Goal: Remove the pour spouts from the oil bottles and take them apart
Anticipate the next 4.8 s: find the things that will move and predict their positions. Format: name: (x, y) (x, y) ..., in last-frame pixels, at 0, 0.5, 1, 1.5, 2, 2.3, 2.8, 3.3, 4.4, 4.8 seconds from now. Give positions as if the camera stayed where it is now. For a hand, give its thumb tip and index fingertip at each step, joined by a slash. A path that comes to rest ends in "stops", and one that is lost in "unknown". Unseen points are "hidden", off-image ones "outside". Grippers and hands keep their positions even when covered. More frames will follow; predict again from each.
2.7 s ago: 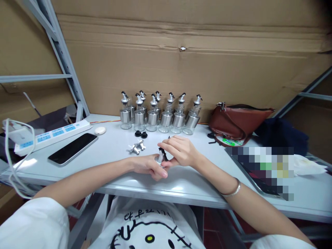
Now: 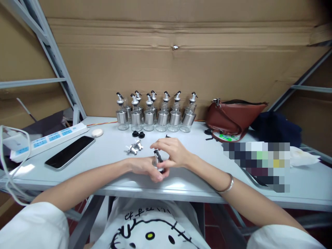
black spout lever: (159, 156) (162, 152) (159, 152) (161, 151) (161, 150) (162, 149) (161, 150) (161, 156) (169, 127) (176, 136)
left hand: (160, 183)/(162, 177) (161, 168)/(167, 172) (171, 172)/(162, 175) (172, 171)/(164, 177) (173, 173)/(168, 182) (170, 170)/(168, 181) (162, 176)/(169, 174) (163, 174)/(164, 174) (169, 180)/(164, 170) (169, 179)/(164, 171)
right hand: (158, 170)/(152, 150) (157, 162)/(157, 149) (159, 166)/(154, 146) (159, 167)/(157, 145) (161, 160)/(160, 147) (162, 156)/(166, 147) (160, 159)/(162, 146) (161, 165)/(161, 151) (171, 127)/(170, 129) (179, 134)/(179, 136)

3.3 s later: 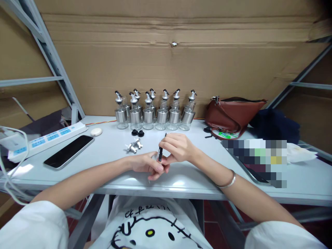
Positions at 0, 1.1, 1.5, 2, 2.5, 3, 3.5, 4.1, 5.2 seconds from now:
black spout lever: (160, 154) (168, 125) (175, 134) (168, 133) (166, 134) (165, 134) (165, 134) (169, 133) hidden
left hand: (162, 172)/(164, 172) (168, 177)/(163, 168) (168, 177)/(163, 168) (168, 177)/(163, 169) (169, 177)/(164, 168) (168, 177)/(164, 169) (169, 177)/(164, 169) (168, 177)/(163, 169) (169, 166)/(161, 164)
right hand: (160, 162)/(161, 149) (170, 125)/(169, 127) (178, 132)/(178, 134) (176, 134)/(172, 136) (172, 135)/(170, 137) (170, 139)/(168, 139) (169, 139)/(167, 140) (171, 136)/(170, 138) (161, 148)/(159, 149)

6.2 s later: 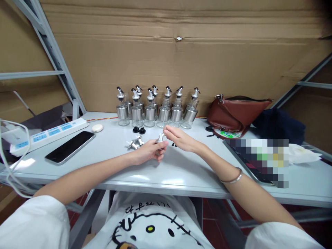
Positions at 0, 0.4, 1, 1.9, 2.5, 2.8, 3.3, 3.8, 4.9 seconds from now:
black spout tip cap: hidden hidden hidden (177, 137) (173, 144) (175, 143) (177, 142) (179, 140) hidden
left hand: (169, 142)/(164, 149) (166, 140)/(159, 133) (158, 128)/(163, 141) (161, 136)/(161, 139) (161, 136)/(161, 140) (161, 136)/(161, 140) (161, 136)/(161, 139) (160, 136)/(160, 139) (157, 130)/(152, 134)
right hand: (164, 131)/(168, 137) (165, 130)/(172, 137) (165, 128)/(168, 135) (176, 143)/(179, 141) (175, 147)/(172, 145) (173, 146)/(172, 146) (179, 141)/(177, 141) (182, 143)/(177, 141) (159, 139)/(161, 137)

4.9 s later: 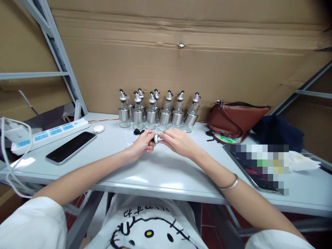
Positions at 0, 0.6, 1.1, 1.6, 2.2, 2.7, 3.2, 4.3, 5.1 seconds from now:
silver pour spout body: (158, 139) (160, 130) (163, 130) (170, 126) (159, 143) (145, 150) (142, 155) (137, 155) hidden
black ribbed stopper: (153, 139) (156, 130) (158, 130) (138, 123) (136, 131) stops
glass oil bottle with steel sleeve: (151, 118) (151, 118) (151, 118) (151, 118) (151, 118) (151, 118) (151, 118) (156, 129) (158, 158)
silver pour spout with black lever: (153, 98) (153, 98) (153, 98) (153, 98) (153, 98) (153, 98) (153, 98) (161, 108) (165, 130)
left hand: (158, 133)/(153, 137) (161, 125)/(147, 123) (158, 135)/(147, 130) (138, 123)/(138, 121) (138, 134)/(139, 133) (146, 160)/(151, 147) (139, 156)/(144, 154) (137, 149)/(141, 153) (164, 171)/(170, 159)
right hand: (160, 142)/(161, 139) (162, 133)/(166, 137) (163, 127)/(173, 139) (170, 125)/(170, 131) (161, 145)/(164, 145) (152, 162)/(146, 152) (154, 166)/(143, 156) (161, 109)/(159, 108) (150, 138)/(155, 136)

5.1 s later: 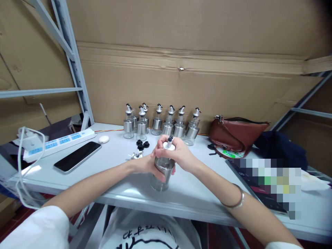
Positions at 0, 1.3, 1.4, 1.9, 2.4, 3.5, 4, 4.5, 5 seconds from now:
glass oil bottle with steel sleeve: (162, 170) (164, 165) (164, 166) (168, 165) (157, 128) (155, 131) stops
silver pour spout with black lever: (170, 144) (269, 101) hidden (182, 142) (162, 113) (164, 153) (162, 157) (164, 164) (163, 164)
left hand: (167, 183)/(174, 171) (167, 182)/(173, 164) (167, 182)/(173, 163) (174, 185)/(176, 160) (174, 173)/(175, 164) (173, 167)/(175, 162) (173, 169)/(164, 168) (177, 179)/(165, 178) (178, 177)/(165, 177)
right hand: (155, 151)/(160, 148) (249, 89)/(230, 111) (221, 102)/(222, 115) (181, 144)/(171, 144) (163, 116)/(160, 113) (164, 153)/(165, 148) (162, 158)/(160, 151) (162, 167)/(166, 158) (164, 167)/(164, 155)

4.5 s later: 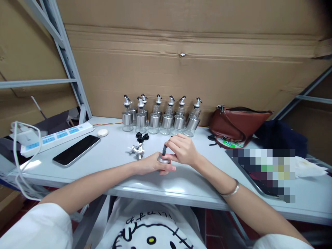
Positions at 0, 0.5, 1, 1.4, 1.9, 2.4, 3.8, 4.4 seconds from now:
left hand: (177, 170)/(165, 170) (178, 168)/(165, 168) (175, 168)/(159, 166) (176, 168)/(161, 166) (176, 166)/(164, 166) (171, 161)/(167, 167) (167, 167)/(157, 165) (165, 172)/(157, 169)
right hand: (162, 158)/(166, 150) (163, 159)/(163, 147) (164, 153)/(171, 149) (165, 150)/(170, 150) (160, 156)/(165, 144) (167, 158)/(164, 147) (163, 156)/(170, 150) (165, 159)/(170, 152)

